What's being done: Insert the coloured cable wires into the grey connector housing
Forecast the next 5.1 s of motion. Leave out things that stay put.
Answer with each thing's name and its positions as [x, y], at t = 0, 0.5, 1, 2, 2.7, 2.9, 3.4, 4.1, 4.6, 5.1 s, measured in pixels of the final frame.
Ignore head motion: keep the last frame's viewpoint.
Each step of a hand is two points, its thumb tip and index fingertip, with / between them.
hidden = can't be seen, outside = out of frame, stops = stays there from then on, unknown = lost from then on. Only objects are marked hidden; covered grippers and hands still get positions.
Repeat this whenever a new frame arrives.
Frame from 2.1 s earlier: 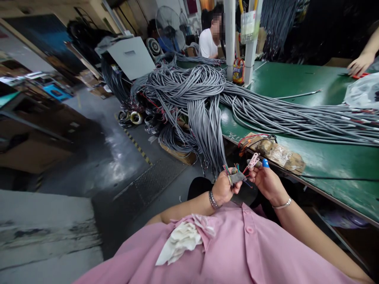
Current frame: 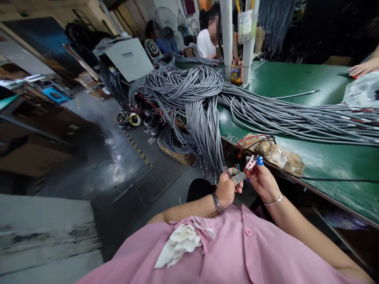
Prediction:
right hand: [258, 157]/[251, 162] [258, 158]/[252, 163] [251, 166]/[243, 171] [255, 169]/[250, 174] [261, 157]/[249, 161] [267, 157]/[250, 163] [258, 158]/[250, 161] [257, 165]/[248, 175] [259, 160]/[250, 166] [259, 157]/[251, 161]

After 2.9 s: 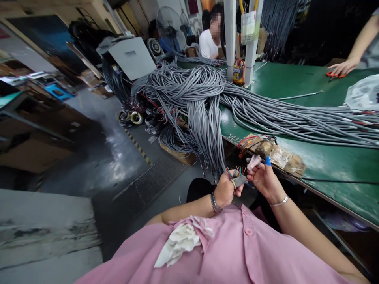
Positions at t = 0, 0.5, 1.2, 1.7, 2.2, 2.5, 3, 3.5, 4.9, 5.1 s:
left hand: [246, 175]/[241, 182] [242, 168]/[239, 175] [243, 174]/[238, 182] [241, 170]/[238, 176] [244, 169]/[241, 176] [245, 170]/[240, 177] [246, 179]/[241, 186] [243, 176]/[239, 182] [245, 182]/[242, 188] [244, 181]/[241, 188]
right hand: [268, 157]/[251, 162] [259, 158]/[251, 161] [258, 165]/[249, 175] [260, 160]/[251, 166] [260, 157]/[252, 161] [264, 157]/[251, 164] [248, 176]/[248, 177] [253, 174]/[247, 178] [246, 179]/[247, 183] [246, 179]/[247, 183]

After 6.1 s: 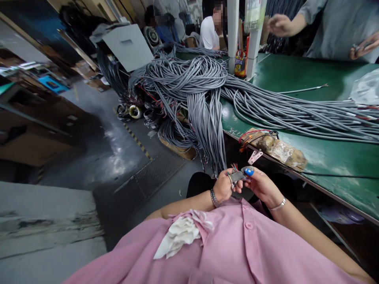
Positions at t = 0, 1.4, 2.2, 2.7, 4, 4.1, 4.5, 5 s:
grey cable with coloured wire ends: [236, 171] [241, 167] [239, 165] [239, 164] [237, 170] [237, 170] [240, 166] [243, 167]
left hand: [241, 172]/[240, 179] [248, 168]/[245, 175] [245, 167]/[244, 173] [247, 165]/[244, 172] [243, 171]/[241, 181] [243, 170]/[242, 180] [247, 168]/[245, 176] [250, 167]/[246, 175]
right hand: [247, 171]/[247, 174] [260, 151]/[255, 155] [263, 153]/[254, 157] [261, 149]/[255, 154] [252, 168]/[250, 172] [260, 161]/[253, 168] [264, 153]/[253, 158] [263, 149]/[254, 154]

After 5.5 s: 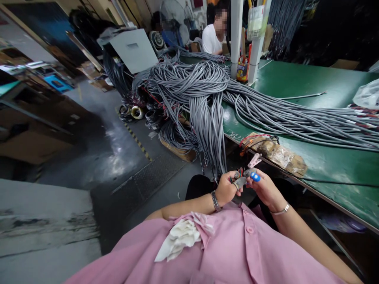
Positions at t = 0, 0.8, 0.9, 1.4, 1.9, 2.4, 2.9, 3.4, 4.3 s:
left hand: [247, 179]/[242, 185] [245, 172]/[242, 179] [246, 170]/[243, 178] [249, 170]/[245, 178] [247, 173]/[242, 181] [243, 175]/[240, 184] [248, 182]/[244, 188] [243, 172]/[240, 180] [244, 175]/[242, 183]
right hand: [252, 175]/[249, 178] [267, 159]/[255, 166] [265, 157]/[253, 162] [263, 156]/[256, 160] [268, 157]/[255, 161] [253, 174]/[249, 176] [244, 176]/[244, 177] [249, 181]/[248, 178] [247, 175]/[248, 177]

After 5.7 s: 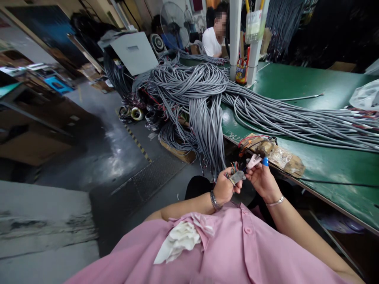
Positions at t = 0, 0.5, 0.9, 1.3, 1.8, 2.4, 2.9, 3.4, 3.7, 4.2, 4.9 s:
grey cable with coloured wire ends: [236, 170] [241, 166] [242, 169] [233, 169] [229, 180] hidden hidden hidden hidden hidden hidden
grey cable with coloured wire ends: hidden hidden hidden hidden hidden hidden [235, 180] [233, 181] [234, 186] [228, 174] [236, 179]
left hand: [244, 172]/[240, 178] [246, 166]/[242, 170] [248, 170]/[243, 175] [240, 170]/[238, 175] [230, 165]/[238, 169] [241, 174]/[255, 178] [237, 187]/[241, 177] [237, 187]/[237, 190] [240, 188]/[237, 194] [232, 174]/[232, 181] [240, 181]/[237, 192]
right hand: [265, 158]/[251, 163] [260, 157]/[253, 164] [261, 158]/[252, 160] [262, 162]/[255, 166] [259, 171]/[255, 171] [237, 204]/[233, 201] [231, 199]/[229, 201] [241, 191]/[239, 187] [237, 183]/[238, 181] [238, 180]/[239, 180] [239, 177]/[239, 178]

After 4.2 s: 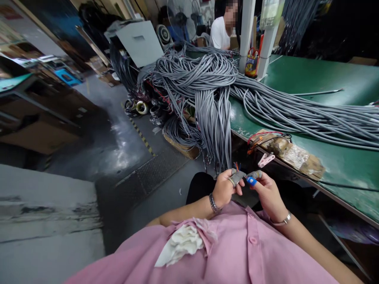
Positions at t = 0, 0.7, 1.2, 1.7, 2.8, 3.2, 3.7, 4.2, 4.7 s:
grey cable with coloured wire ends: [237, 172] [246, 179] [246, 179] [247, 182] [245, 178] [247, 182] [248, 177] [257, 172] [259, 177]
left hand: [242, 173]/[241, 180] [251, 181]/[247, 192] [249, 182]/[245, 193] [250, 184]/[247, 194] [245, 177]/[243, 186] [250, 183]/[246, 191] [246, 176]/[243, 184] [258, 172]/[254, 178] [258, 176]/[255, 182]
right hand: [249, 179]/[250, 180] [250, 176]/[250, 177] [251, 179]/[251, 180] [252, 180]/[253, 182] [263, 173]/[258, 178] [253, 179]/[253, 182] [278, 165]/[264, 170] [276, 155]/[265, 162] [282, 155]/[266, 162]

